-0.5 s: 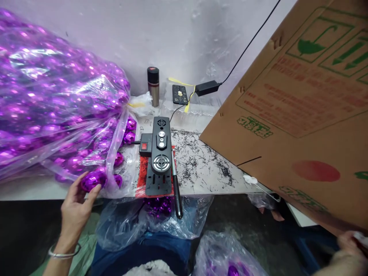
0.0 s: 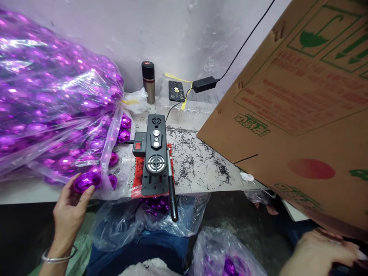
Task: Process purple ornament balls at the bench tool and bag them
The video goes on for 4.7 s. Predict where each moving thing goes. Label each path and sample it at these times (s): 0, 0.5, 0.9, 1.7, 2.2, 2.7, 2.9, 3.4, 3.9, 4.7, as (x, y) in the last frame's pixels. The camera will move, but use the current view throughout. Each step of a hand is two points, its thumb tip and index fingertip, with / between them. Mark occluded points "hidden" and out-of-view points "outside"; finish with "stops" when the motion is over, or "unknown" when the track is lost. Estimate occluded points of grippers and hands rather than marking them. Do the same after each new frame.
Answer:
purple ornament ball: (87, 182) (123, 182) (136, 174) (154, 173) (160, 172) (161, 174) (161, 175) (162, 174) (159, 186) hidden
purple ornament ball: (124, 136) (124, 136) (124, 136) (124, 136) (124, 136) (124, 136) (124, 136) (124, 136) (124, 136) (123, 149)
left hand: (93, 183)/(80, 173) (120, 182)/(121, 174) (130, 173)/(134, 172) (157, 178)/(149, 166) (165, 180)/(157, 166) (165, 181)/(158, 168) (165, 181)/(158, 168) (165, 181)/(159, 167) (163, 199)/(154, 176) (126, 149)/(128, 143)

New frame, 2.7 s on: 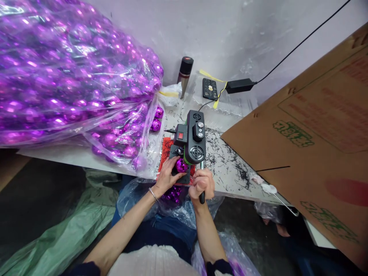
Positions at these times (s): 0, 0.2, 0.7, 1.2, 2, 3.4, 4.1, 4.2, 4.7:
purple ornament ball: (182, 166) (181, 166) (182, 166) (178, 177) hidden hidden hidden hidden hidden
purple ornament ball: (155, 125) (155, 125) (155, 125) (155, 125) (157, 135) (181, 166) stops
black drill press lever: (202, 192) (202, 192) (201, 191) (213, 191) (209, 192) (207, 192) (201, 191) (201, 192) (211, 190)
left hand: (187, 173)/(181, 159) (187, 173)/(181, 159) (186, 173)/(181, 159) (182, 188)/(177, 166) (161, 135)/(159, 131) (182, 172)/(179, 159) stops
right hand: (201, 182)/(192, 186) (201, 183)/(192, 185) (201, 184)/(191, 185) (210, 172)/(199, 183) (208, 173)/(196, 185) (204, 177)/(193, 185) (202, 183)/(191, 184) (202, 182)/(191, 185) (211, 173)/(198, 183)

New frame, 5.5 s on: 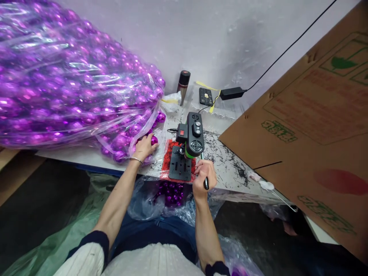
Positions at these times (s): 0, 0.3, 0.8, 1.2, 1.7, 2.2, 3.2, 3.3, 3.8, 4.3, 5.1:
purple ornament ball: (153, 140) (158, 145) (173, 165) (180, 164) (181, 164) (182, 165) (183, 163) (184, 165) hidden hidden hidden
purple ornament ball: hidden hidden (146, 160) (146, 160) (146, 160) (146, 160) (146, 160) (146, 160) (145, 159) (150, 151) (181, 162)
left hand: (157, 144)/(153, 135) (158, 145)/(157, 136) (178, 169)/(173, 157) (183, 169)/(180, 156) (186, 169)/(182, 157) (187, 168)/(182, 158) (188, 169)/(184, 157) (188, 171)/(184, 158) (152, 159)/(152, 159) (154, 149)/(152, 145) (184, 169)/(177, 158)

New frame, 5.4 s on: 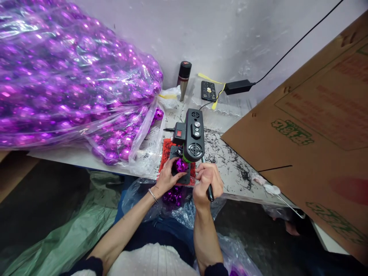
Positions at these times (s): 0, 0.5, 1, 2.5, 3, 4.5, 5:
purple ornament ball: (158, 114) (158, 114) (158, 114) (160, 114) (160, 141) (181, 164) (182, 166)
black drill press lever: (209, 188) (203, 190) (200, 191) (202, 189) (212, 184) (209, 186) (200, 190)
left hand: (184, 172)/(178, 159) (184, 173)/(179, 160) (185, 174)/(179, 160) (163, 116)/(159, 111) (160, 137)/(161, 138) (186, 172)/(181, 158) (186, 172)/(181, 159)
right hand: (207, 170)/(195, 180) (202, 176)/(191, 182) (200, 181)/(190, 183) (201, 176)/(190, 183) (211, 166)/(198, 179) (208, 169)/(195, 180) (199, 178)/(189, 182)

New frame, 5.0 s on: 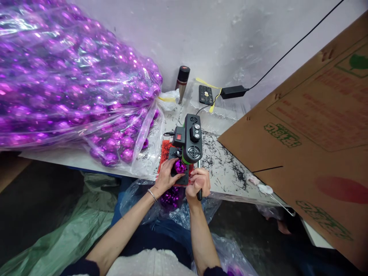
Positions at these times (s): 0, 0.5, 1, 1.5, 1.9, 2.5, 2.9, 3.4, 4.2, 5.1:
purple ornament ball: hidden hidden hidden (142, 139) (153, 146) (171, 163) (176, 163) (181, 166) stops
black drill press lever: (200, 189) (199, 188) (208, 186) (206, 186) (206, 187) (210, 184) (209, 185) (207, 188) (203, 189) (200, 189)
left hand: (185, 173)/(180, 160) (184, 173)/(180, 159) (183, 176)/(179, 161) (148, 142)/(145, 136) (153, 144)/(152, 139) (174, 163)/(171, 159) (179, 169)/(173, 157) (185, 173)/(179, 160) stops
right hand: (199, 178)/(189, 182) (199, 179)/(189, 182) (206, 170)/(195, 179) (206, 170)/(194, 180) (206, 170)/(194, 180) (209, 166)/(197, 179) (207, 168)/(195, 179) (205, 171)/(193, 180) (202, 175)/(190, 181) (200, 178)/(190, 182)

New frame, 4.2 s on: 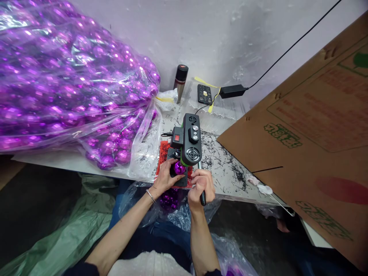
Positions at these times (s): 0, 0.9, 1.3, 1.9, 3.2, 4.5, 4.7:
purple ornament ball: (179, 168) (179, 168) (179, 168) (179, 168) (179, 168) (166, 193) (166, 193)
left hand: (183, 174)/(177, 162) (182, 175)/(177, 163) (182, 174)/(177, 162) (181, 174)/(177, 162) (182, 174)/(177, 161) (168, 201)/(164, 185) (168, 200)/(164, 185)
right hand: (200, 178)/(189, 184) (199, 181)/(188, 185) (199, 182)/(188, 185) (199, 183)/(188, 185) (194, 184)/(186, 185) (207, 173)/(193, 183) (206, 174)/(193, 183)

